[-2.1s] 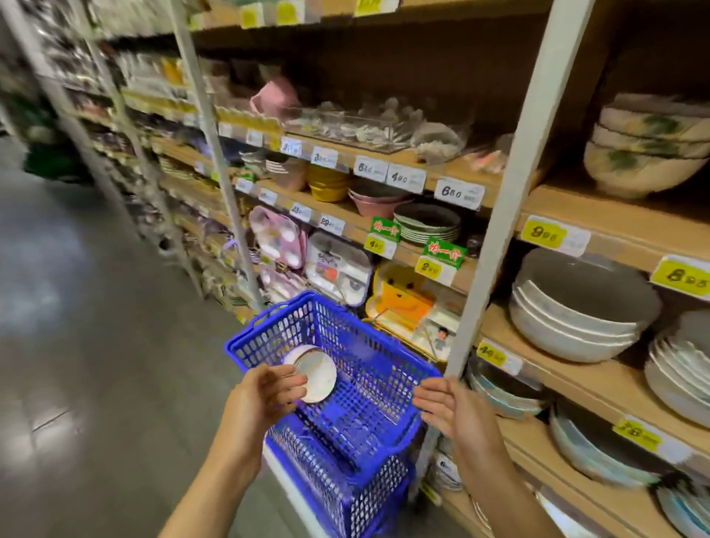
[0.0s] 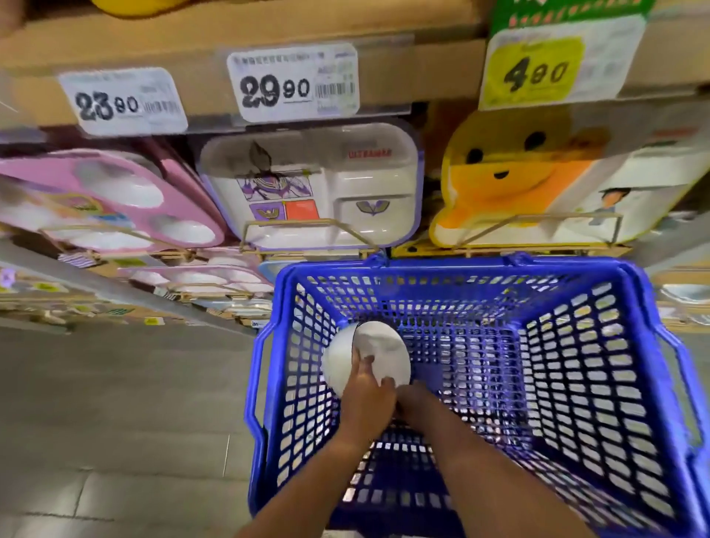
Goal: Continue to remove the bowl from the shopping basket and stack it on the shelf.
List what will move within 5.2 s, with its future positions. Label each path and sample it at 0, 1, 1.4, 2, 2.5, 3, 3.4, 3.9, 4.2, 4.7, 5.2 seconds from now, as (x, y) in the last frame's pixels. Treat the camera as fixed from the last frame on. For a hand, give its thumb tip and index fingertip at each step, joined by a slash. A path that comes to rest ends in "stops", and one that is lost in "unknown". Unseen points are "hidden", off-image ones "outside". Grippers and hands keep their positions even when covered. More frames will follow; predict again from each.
white floral bowl with dark rim: (380, 354) (480, 320) hidden hidden hidden hidden hidden hidden hidden hidden hidden
left hand: (384, 375)/(372, 353) (409, 241)/(445, 253) unknown
right hand: (391, 399)/(388, 392) (584, 332)/(534, 296) unknown

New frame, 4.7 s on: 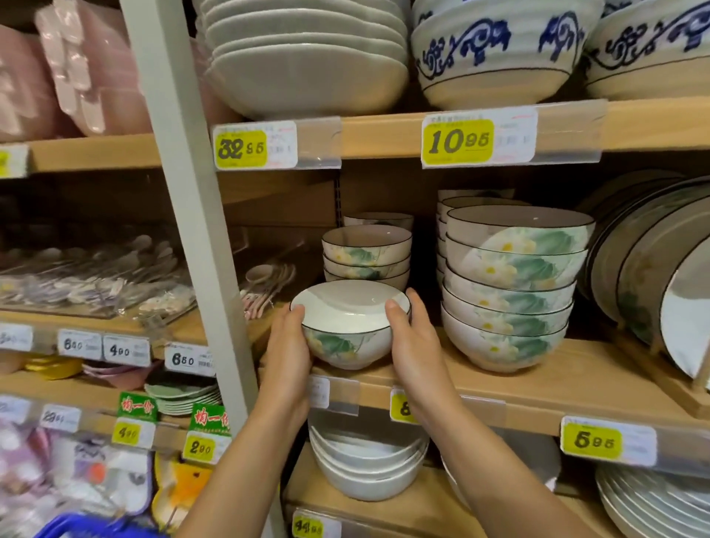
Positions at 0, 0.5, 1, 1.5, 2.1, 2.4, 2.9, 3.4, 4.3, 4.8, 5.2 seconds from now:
white floral bowl with dark rim: (349, 324) (342, 339) stops
left hand: (300, 305)/(304, 296) (270, 370)/(287, 335) outside outside outside outside outside outside outside outside (191, 514)/outside
right hand: (390, 299)/(406, 281) (409, 329)/(423, 295) outside outside outside outside outside outside outside/(12, 525) outside outside

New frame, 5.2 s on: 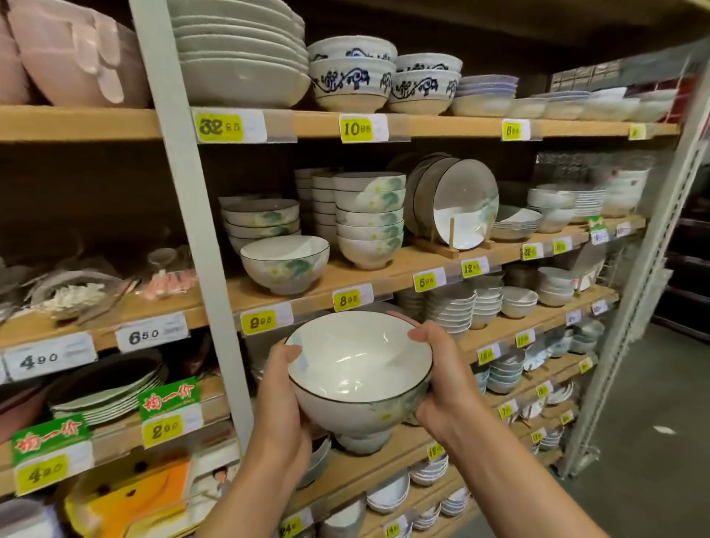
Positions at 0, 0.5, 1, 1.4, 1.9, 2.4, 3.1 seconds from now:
white floral bowl with dark rim: (359, 374) (329, 251) (284, 214) (281, 233) (282, 243) (284, 242) (286, 238)
left hand: (298, 344)/(329, 341) (288, 251)/(266, 224) (256, 202)/(251, 197) (242, 225)/(249, 224) (244, 233)/(250, 235) (241, 234)/(252, 239) (250, 248)/(232, 239)
right hand: (407, 339)/(384, 317) (369, 230)/(352, 215) (323, 182)/(304, 192) (321, 201)/(310, 205) (325, 218)/(314, 218) (330, 215)/(313, 222) (341, 227)/(334, 223)

